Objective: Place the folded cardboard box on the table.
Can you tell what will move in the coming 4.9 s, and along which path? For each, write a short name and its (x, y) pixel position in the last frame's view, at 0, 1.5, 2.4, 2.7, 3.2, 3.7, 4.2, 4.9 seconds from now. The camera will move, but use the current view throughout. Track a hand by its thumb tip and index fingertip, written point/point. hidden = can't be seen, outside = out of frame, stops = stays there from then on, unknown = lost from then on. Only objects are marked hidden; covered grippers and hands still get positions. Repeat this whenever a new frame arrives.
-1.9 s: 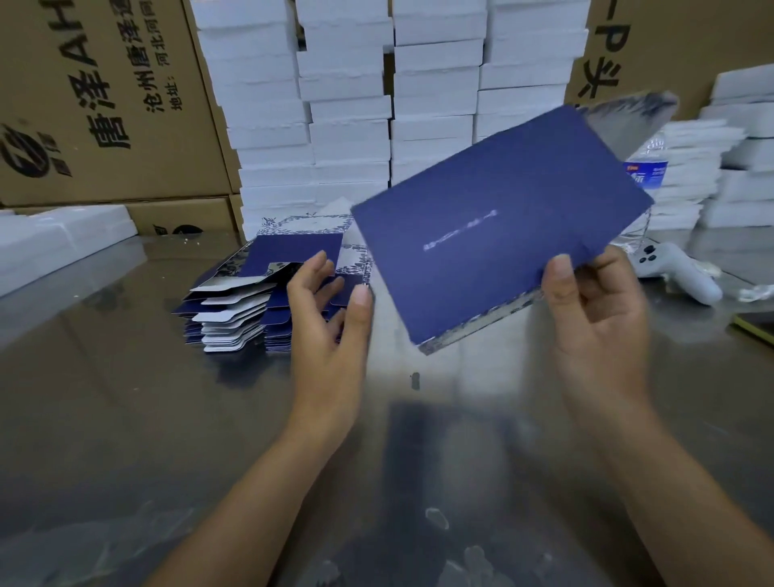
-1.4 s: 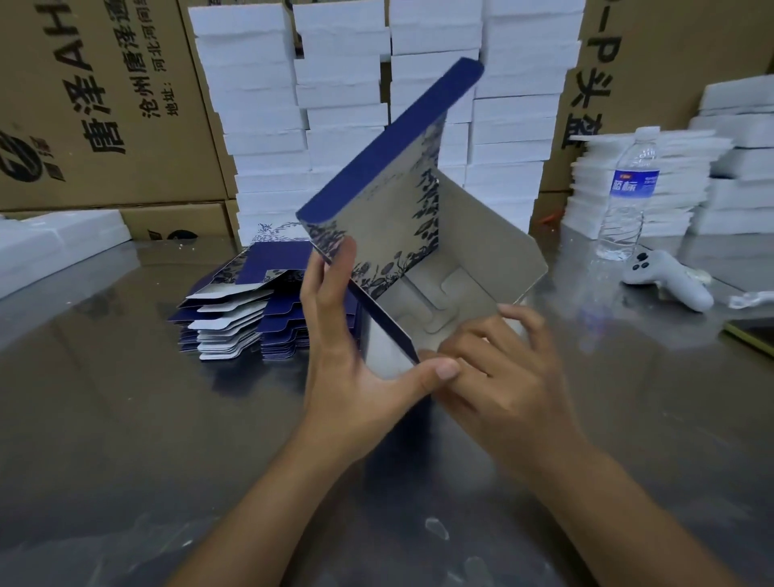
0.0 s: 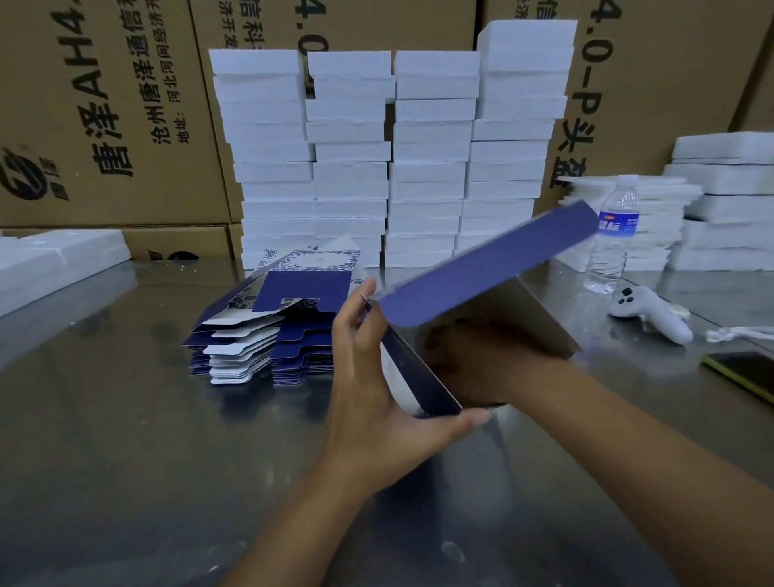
navy floral cardboard box: (466, 327) (448, 362) (442, 368) (443, 370) (444, 375) (440, 379) (431, 378) (433, 382)
left hand: (485, 403)/(402, 276) (423, 349)/(439, 319) (400, 320)/(417, 338) (397, 320)/(409, 341) (371, 318)/(382, 340) (365, 314)/(373, 341) (381, 318)/(374, 291) (382, 322)/(386, 288)
right hand: (425, 358)/(429, 362) (450, 333)/(450, 335) (460, 335)/(461, 365) (466, 334)/(469, 366) (480, 330)/(483, 374) (482, 335)/(482, 379) (492, 322)/(493, 340) (494, 328)/(519, 351)

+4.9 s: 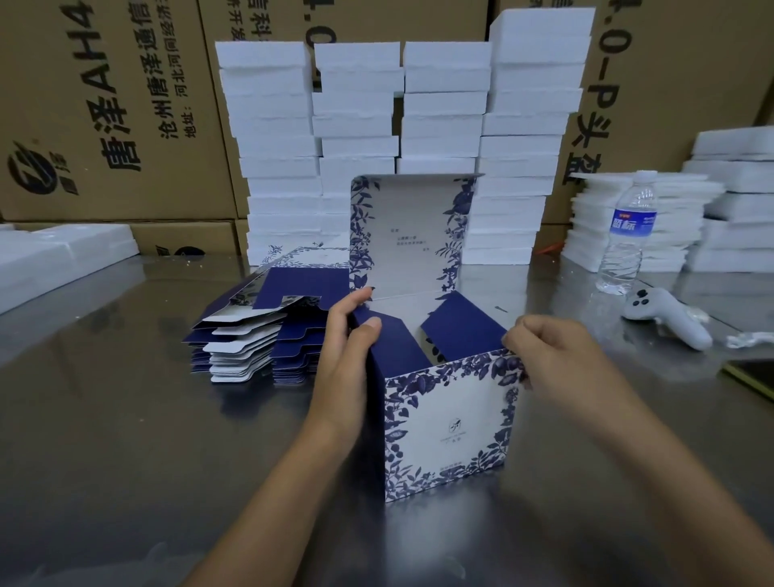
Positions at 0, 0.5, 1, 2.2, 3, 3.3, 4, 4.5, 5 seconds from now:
navy floral cardboard box: (435, 387) (435, 388) (443, 394) (465, 416) (476, 420) stops
left hand: (384, 323)/(388, 288) (384, 323)/(388, 294) (394, 330)/(396, 295) (412, 332)/(374, 278) (397, 321)/(404, 287) (443, 313)/(449, 324) (430, 305)/(417, 316) (429, 307)/(423, 324) (422, 304)/(417, 319)
right hand: (501, 332)/(527, 356) (478, 316)/(513, 319) (474, 316)/(503, 320) (479, 307)/(482, 291) (431, 302)/(442, 323) (442, 303)/(448, 327) (449, 299)/(459, 319) (470, 301)/(482, 326) (482, 299)/(492, 322)

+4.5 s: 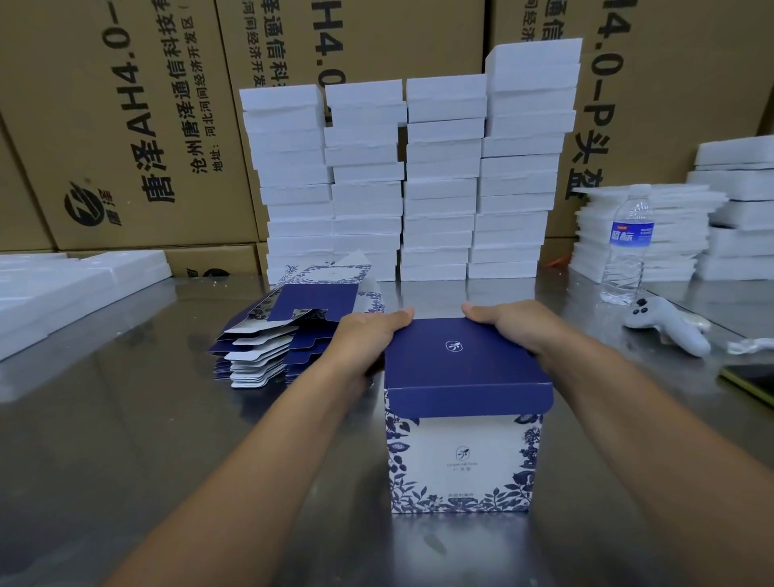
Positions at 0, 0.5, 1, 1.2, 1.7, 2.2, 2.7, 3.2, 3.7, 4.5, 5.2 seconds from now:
navy floral cardboard box: (462, 414) (461, 414) (462, 415) (460, 416) (450, 388) (433, 366) (440, 364) (442, 361) (443, 361) (473, 337) hidden
left hand: (419, 314)/(416, 331) (413, 312)/(409, 326) (408, 305)/(401, 327) (425, 328)/(419, 315) (449, 360)/(445, 351) (417, 323)/(417, 322) (416, 324)/(425, 322) (403, 318)/(419, 313) (395, 318)/(414, 307) (426, 362)/(419, 341) unknown
right hand: (456, 309)/(468, 331) (467, 306)/(477, 327) (476, 309)/(479, 326) (476, 310)/(481, 327) (463, 305)/(456, 313) (434, 328)/(440, 322) (459, 319)/(450, 318) (475, 316)/(471, 312) (495, 314)/(474, 308) (469, 349)/(491, 299) unknown

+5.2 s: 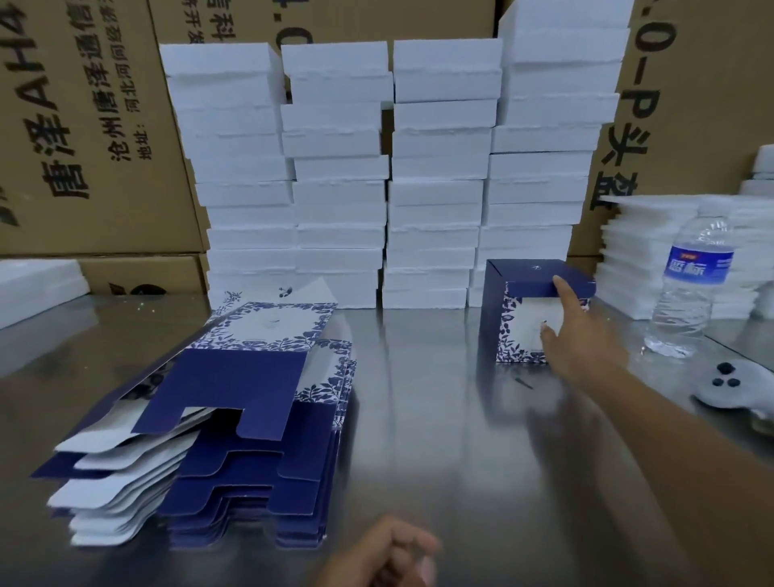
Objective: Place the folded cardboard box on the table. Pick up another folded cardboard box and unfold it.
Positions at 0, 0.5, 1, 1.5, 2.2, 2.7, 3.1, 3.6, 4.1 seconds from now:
navy floral cardboard box: (230, 345) (230, 345) (228, 347) (328, 323) (426, 452) (417, 474) (419, 506) (452, 550) outside

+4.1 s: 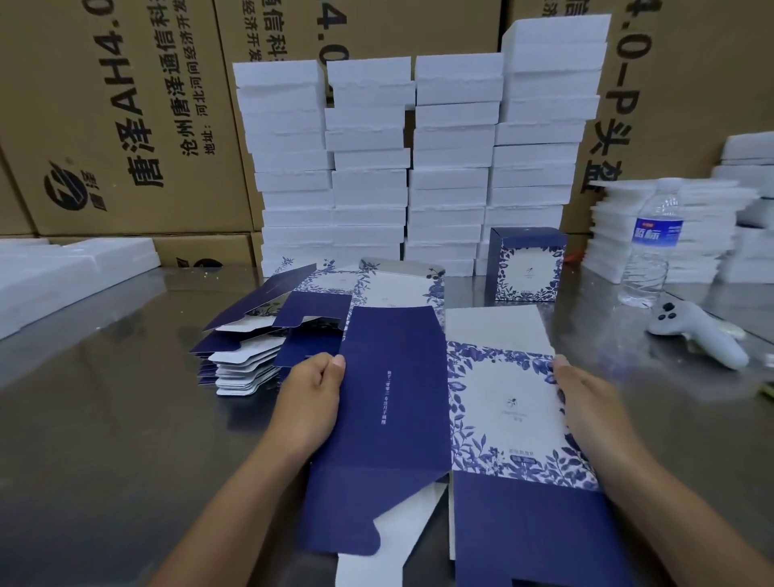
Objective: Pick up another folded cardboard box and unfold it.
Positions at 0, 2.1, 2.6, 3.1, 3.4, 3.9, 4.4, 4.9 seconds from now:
navy floral cardboard box: (447, 414) (462, 395) (465, 398) (450, 417) (460, 427) (453, 425) (455, 392) (439, 389)
left hand: (340, 351)/(330, 382) (424, 380)/(396, 345) (401, 365)/(393, 319) (373, 378)/(369, 326) (362, 347)/(371, 371) (342, 345)/(328, 381) (339, 345)/(359, 374) (326, 347)/(319, 380)

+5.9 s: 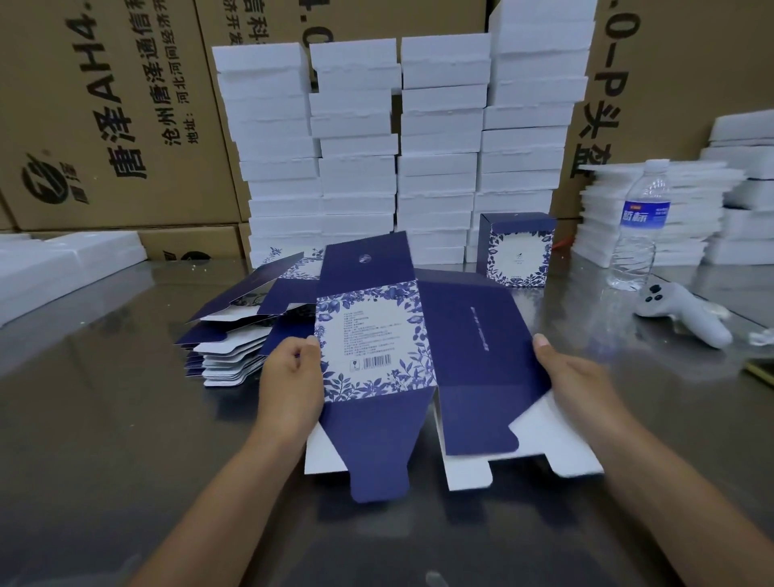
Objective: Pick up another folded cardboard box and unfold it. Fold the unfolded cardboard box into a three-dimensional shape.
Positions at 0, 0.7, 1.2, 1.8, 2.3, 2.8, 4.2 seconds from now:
navy floral cardboard box: (427, 345) (427, 326) (438, 315) (423, 343) (443, 333) (436, 329) (435, 338)
left hand: (308, 332)/(319, 358) (320, 330)/(319, 371) (328, 331)/(357, 353) (347, 342)/(357, 374) (382, 400)/(390, 329) (409, 384)/(370, 310) (398, 348)/(342, 288)
right hand: (528, 338)/(509, 374) (532, 335)/(510, 361) (539, 341)/(526, 370) (485, 376)/(495, 357) (481, 374)/(489, 320) (501, 352)/(469, 354) (536, 328)/(482, 349)

